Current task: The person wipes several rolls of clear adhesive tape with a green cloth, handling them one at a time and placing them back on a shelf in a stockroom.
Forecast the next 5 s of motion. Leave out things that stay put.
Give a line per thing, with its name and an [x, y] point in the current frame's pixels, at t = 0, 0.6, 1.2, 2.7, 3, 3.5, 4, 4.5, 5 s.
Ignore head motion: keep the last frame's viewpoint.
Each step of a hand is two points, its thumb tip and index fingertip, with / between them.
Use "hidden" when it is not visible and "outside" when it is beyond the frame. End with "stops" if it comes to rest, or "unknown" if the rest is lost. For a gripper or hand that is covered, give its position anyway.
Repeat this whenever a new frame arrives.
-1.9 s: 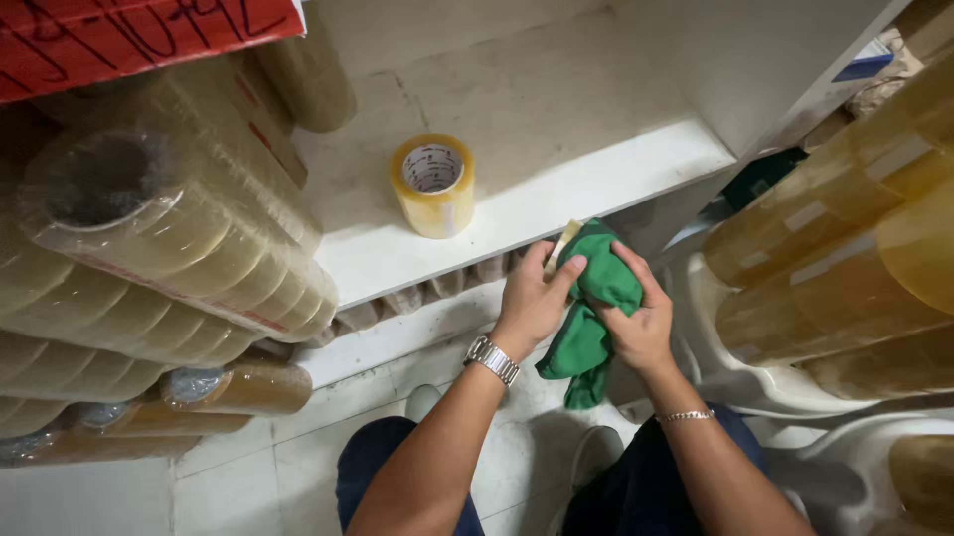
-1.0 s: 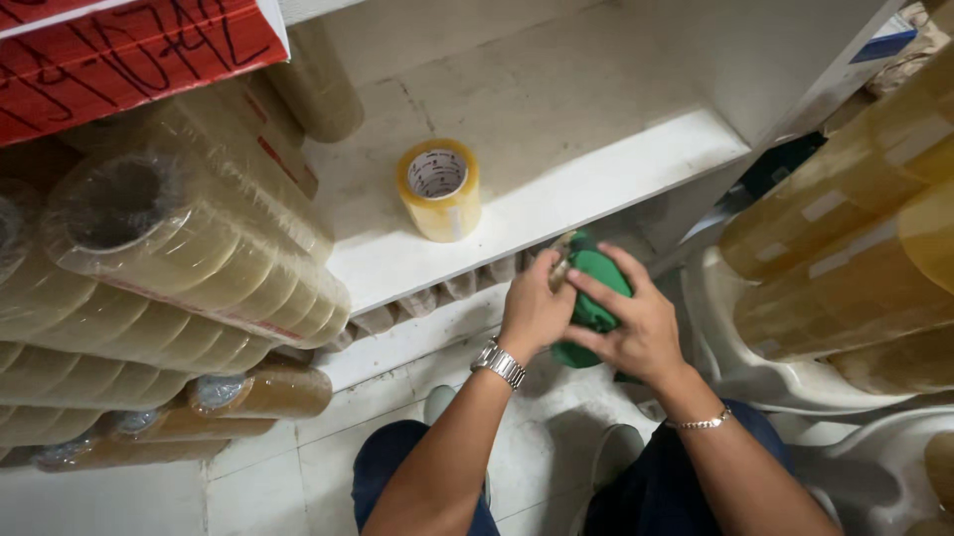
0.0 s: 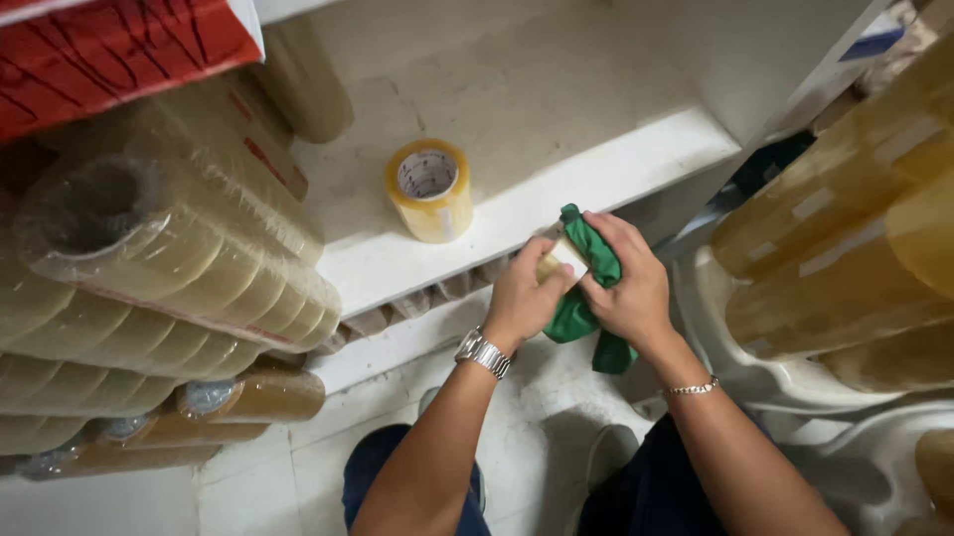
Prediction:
green cloth: [593, 283] [580, 265] [581, 270] [595, 290] [590, 311] [589, 305] [595, 291] [590, 328] [602, 307]
roll of clear yellowish tape: [565, 259] [556, 270] [552, 264] [569, 266] [580, 264] [574, 266] [567, 270] [589, 265] [584, 264]
left hand: [571, 270]/[560, 252] [564, 261]/[563, 248] [566, 267]/[555, 260] [589, 268]/[564, 282] [591, 277]/[568, 285] [589, 275]/[559, 287] [588, 271]/[561, 289] [595, 284]/[580, 289] [587, 261]/[579, 262]
right hand: [581, 267]/[586, 215] [578, 276]/[575, 244] [571, 280]/[575, 245] [576, 265]/[603, 229] [590, 263]/[617, 218] [586, 268]/[614, 220] [574, 275]/[599, 239] [593, 262]/[612, 219] [597, 254]/[616, 217]

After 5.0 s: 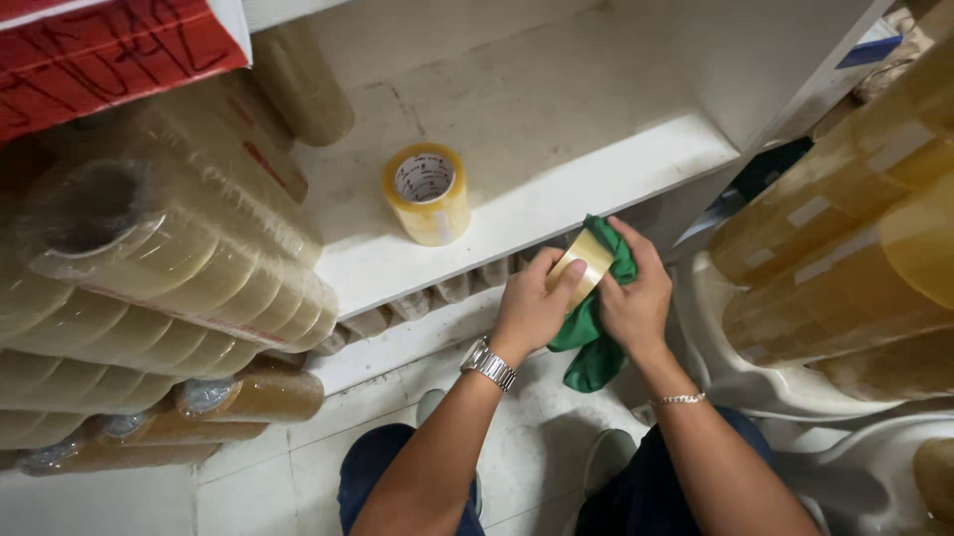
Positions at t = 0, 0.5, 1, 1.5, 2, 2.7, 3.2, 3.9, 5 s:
green cloth: [599, 310] [578, 280] [583, 341] [590, 315] [599, 282] [586, 325] [601, 287] [587, 330] [594, 341]
roll of clear yellowish tape: [581, 266] [554, 275] [576, 266] [577, 264] [567, 268] [580, 267] [578, 263] [581, 263] [607, 265]
left hand: [583, 264]/[577, 265] [562, 268]/[559, 264] [589, 285]/[566, 276] [579, 281]/[562, 261] [594, 284]/[563, 260] [588, 279]/[563, 289] [582, 281]/[565, 261] [598, 287]/[565, 279] [603, 305]/[548, 203]
right hand: [594, 257]/[614, 220] [572, 277]/[568, 250] [584, 269]/[598, 226] [600, 257]/[626, 218] [577, 268]/[599, 231] [592, 261]/[618, 219] [589, 262]/[608, 222] [589, 265]/[609, 224] [618, 258]/[669, 213]

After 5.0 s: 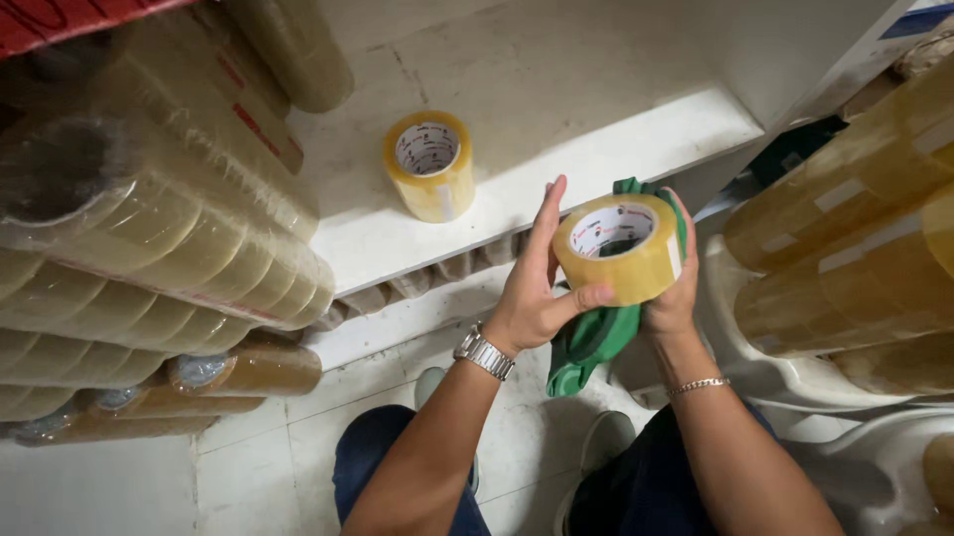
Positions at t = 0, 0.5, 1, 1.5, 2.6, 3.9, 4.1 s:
green cloth: [599, 328] [617, 282] [588, 308] [589, 289] stops
roll of clear yellowish tape: [617, 249] [616, 217] [580, 212] [467, 153] [423, 132] stops
left hand: [613, 292]/[558, 180] [573, 241]/[558, 196] [571, 262]/[530, 188] [469, 207]/[418, 147] [427, 177]/[391, 137] stops
right hand: [628, 241]/[685, 194] [639, 235]/[711, 196] [608, 250]/[657, 194] [597, 258]/[633, 201] [594, 262]/[620, 208] stops

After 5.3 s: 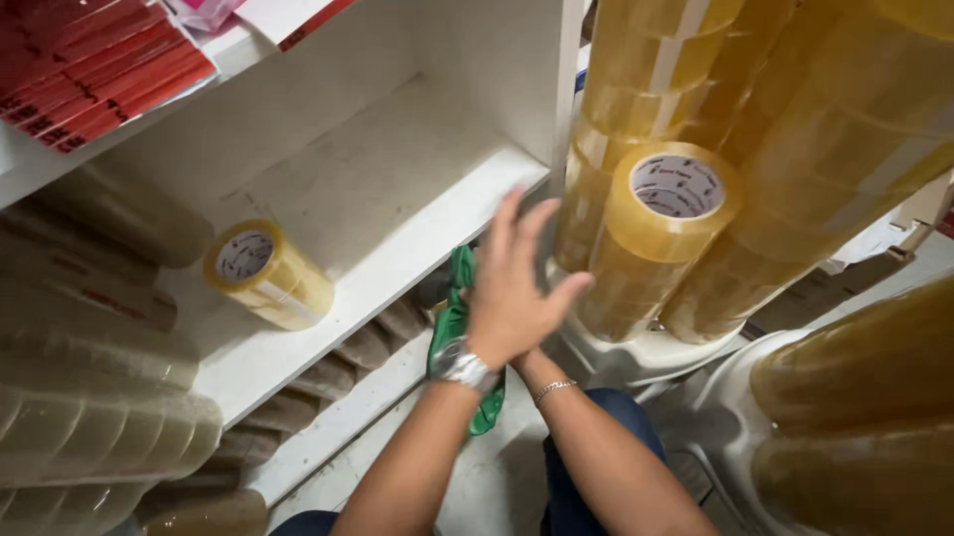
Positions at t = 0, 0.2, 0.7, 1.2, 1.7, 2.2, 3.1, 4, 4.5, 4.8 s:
green cloth: [455, 325] [468, 305] [466, 309] [479, 367] [475, 305] [409, 291] [421, 298] [457, 318] [461, 331] [461, 347]
roll of clear yellowish tape: [671, 201] [671, 201] [659, 201] [471, 258] [411, 259] [394, 281] [390, 288] [426, 290] [433, 296] [436, 292]
left hand: [592, 276]/[556, 196] [666, 271]/[654, 188] [648, 265]/[626, 211] [466, 306]/[437, 275] [417, 298]/[403, 273] [416, 311]/[402, 276] [412, 296]/[407, 292] [423, 311]/[418, 306] [433, 333]/[423, 322] [425, 331]/[418, 309]
right hand: [505, 268]/[481, 252] [471, 282]/[486, 241] [462, 287]/[479, 240] [485, 298]/[474, 274] [471, 270]/[503, 235] [414, 307]/[394, 290] [410, 306]/[405, 281] [441, 280]/[459, 237] [438, 286]/[452, 240] [444, 279]/[461, 239]

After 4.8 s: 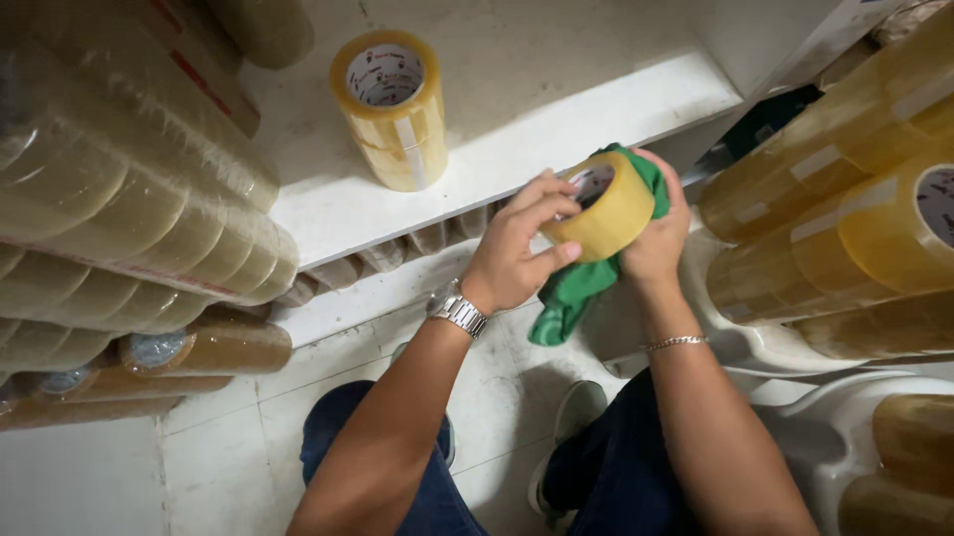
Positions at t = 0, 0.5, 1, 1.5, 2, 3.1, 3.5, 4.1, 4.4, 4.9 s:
green cloth: [589, 275] [597, 204] [579, 248] [580, 249] [576, 284] [594, 239] [582, 283] [604, 311] [604, 304] [585, 306]
roll of clear yellowish tape: [599, 205] [566, 216] [560, 208] [560, 208] [575, 212] [575, 201] [583, 207] [592, 195] [580, 174] [552, 167]
left hand: [587, 249]/[576, 219] [587, 217]/[569, 199] [580, 229]/[547, 228] [580, 231]/[552, 223] [586, 234]/[563, 238] [593, 229]/[563, 218] [597, 246]/[567, 229] [579, 230]/[576, 209] [568, 212]/[557, 187] [576, 206]/[540, 195]
right hand: [601, 192]/[641, 150] [574, 202]/[589, 177] [562, 203]/[592, 163] [567, 206]/[596, 161] [578, 200]/[600, 155] [577, 200]/[621, 154] [591, 204]/[615, 150] [597, 217]/[606, 178] [604, 249]/[607, 221] [580, 224]/[578, 199]

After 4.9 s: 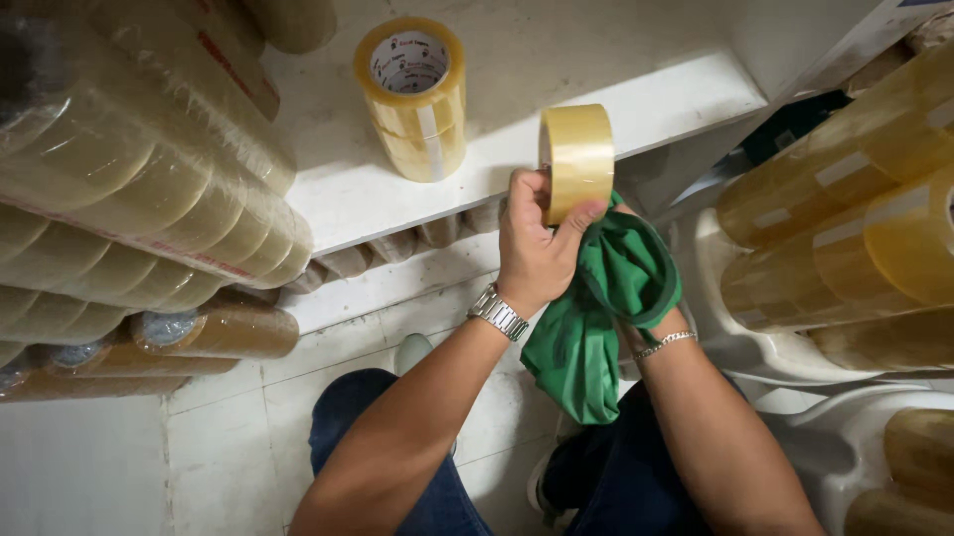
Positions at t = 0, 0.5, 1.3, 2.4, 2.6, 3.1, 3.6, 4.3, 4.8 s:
green cloth: [599, 305] [573, 298] [591, 247] [614, 271] [614, 261] [666, 90] [613, 68] [594, 63] [594, 63]
roll of clear yellowish tape: [577, 162] [554, 162] [534, 171] [582, 216] [577, 206] [516, 159] [503, 148] [483, 129] [449, 94]
left hand: [599, 203]/[563, 191] [600, 193]/[568, 177] [614, 240]/[577, 181] [608, 292]/[567, 255] [619, 266]/[580, 240] [574, 199]/[512, 200] [567, 195]/[513, 192] [550, 190]/[509, 161] [492, 148]/[384, 97]
right hand: [598, 223]/[598, 197] [579, 214]/[586, 179] [581, 216]/[612, 167] [635, 230]/[622, 152] [651, 212]/[633, 141] [740, 77]/[735, 71] [667, 67]/[680, 46] [560, 190]/[550, 55] [465, 170]/[484, 63]

